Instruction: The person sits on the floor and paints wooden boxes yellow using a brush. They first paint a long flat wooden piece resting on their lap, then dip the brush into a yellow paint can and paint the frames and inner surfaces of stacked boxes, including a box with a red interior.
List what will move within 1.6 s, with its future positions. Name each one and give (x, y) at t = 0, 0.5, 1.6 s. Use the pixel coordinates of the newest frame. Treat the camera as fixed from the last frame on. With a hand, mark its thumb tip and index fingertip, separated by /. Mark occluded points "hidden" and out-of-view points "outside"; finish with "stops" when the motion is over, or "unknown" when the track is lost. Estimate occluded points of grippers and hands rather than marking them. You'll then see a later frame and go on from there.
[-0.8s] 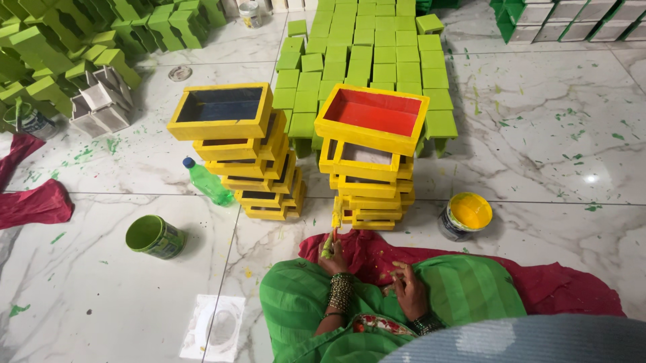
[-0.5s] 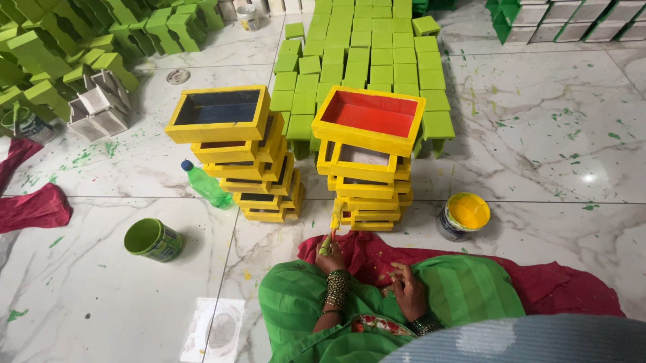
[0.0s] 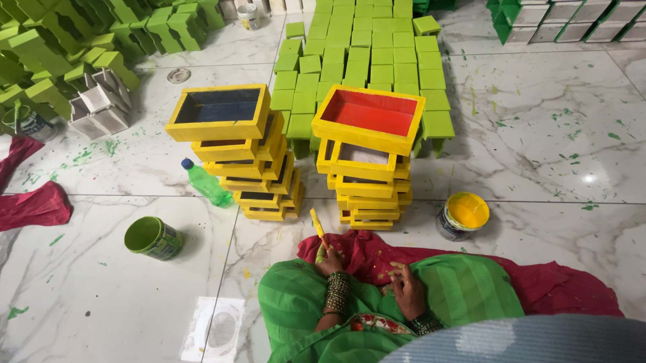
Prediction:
paintbrush with yellow paint: (320, 231) (350, 232) (336, 216)
left hand: (329, 235)/(323, 228) (355, 241)/(351, 231) (342, 229)/(338, 218)

